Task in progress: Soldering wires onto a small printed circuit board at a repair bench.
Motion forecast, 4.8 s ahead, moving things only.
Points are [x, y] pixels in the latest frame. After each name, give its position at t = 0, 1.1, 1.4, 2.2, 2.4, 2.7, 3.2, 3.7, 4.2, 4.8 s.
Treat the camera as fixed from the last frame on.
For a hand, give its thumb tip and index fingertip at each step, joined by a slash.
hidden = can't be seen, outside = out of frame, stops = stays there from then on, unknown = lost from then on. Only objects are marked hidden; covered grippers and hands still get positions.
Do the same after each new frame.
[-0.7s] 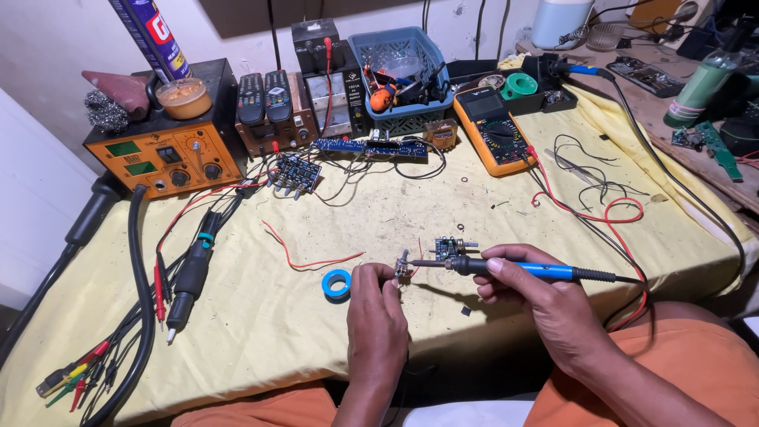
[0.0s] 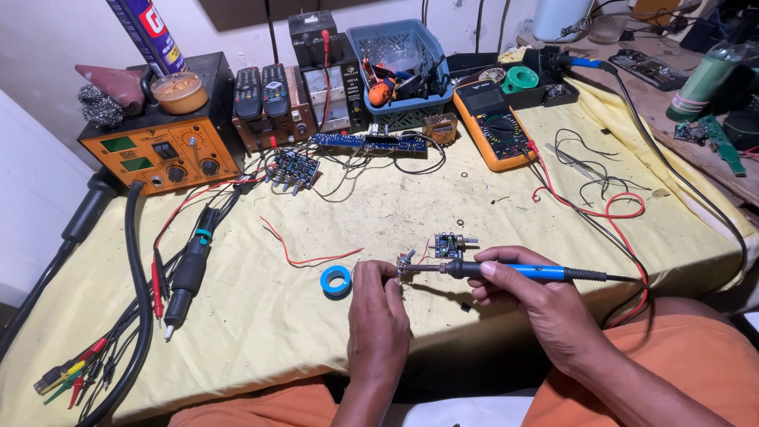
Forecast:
blue-handled soldering iron: [512, 270] [512, 271] [511, 272] [513, 269] [522, 264] [525, 252] [682, 70] outside outside [620, 20]
small potentiometer with thin wires: [404, 267] [404, 267] [404, 268] [401, 273] [397, 269] [398, 271] [394, 278] [397, 288] [397, 296] [397, 305]
left hand: [390, 282]/[395, 280] [391, 281]/[396, 281] [390, 281]/[397, 281] [387, 280]/[393, 279] [384, 278]/[391, 273] [386, 276]/[392, 272] [383, 281]/[388, 278] [388, 288]/[390, 294] unknown
right hand: [486, 266]/[475, 262] [486, 268]/[477, 262] [486, 268]/[476, 262] [488, 266]/[478, 261] [499, 258]/[489, 251] [508, 251]/[498, 231] [656, 71]/[659, 50] outside outside [606, 19]/[589, 37]

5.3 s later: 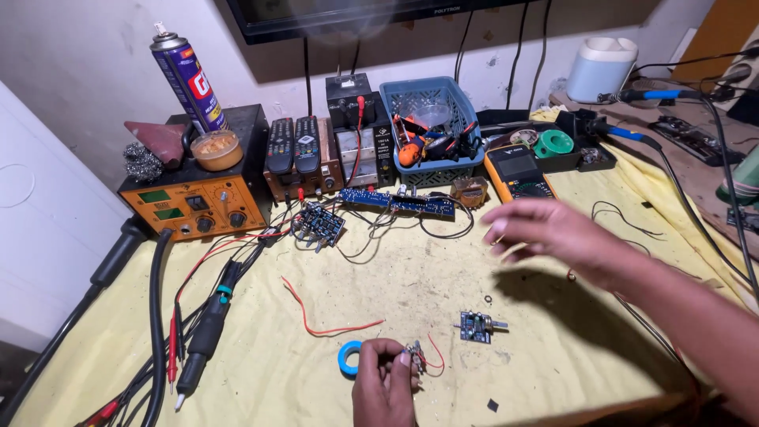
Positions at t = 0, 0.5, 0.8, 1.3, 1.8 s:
small potentiometer with thin wires: [417, 358] [410, 355] [420, 360] [459, 341] [648, 256]
left hand: [402, 354]/[404, 354] [394, 346]/[391, 345] [403, 352]/[396, 351] [380, 338]/[372, 336] [354, 347]/[352, 345]
right hand: [497, 228]/[481, 223] [411, 376]/[414, 358] [427, 363]/[419, 358] [467, 335]/[452, 335] [674, 255]/[649, 243]

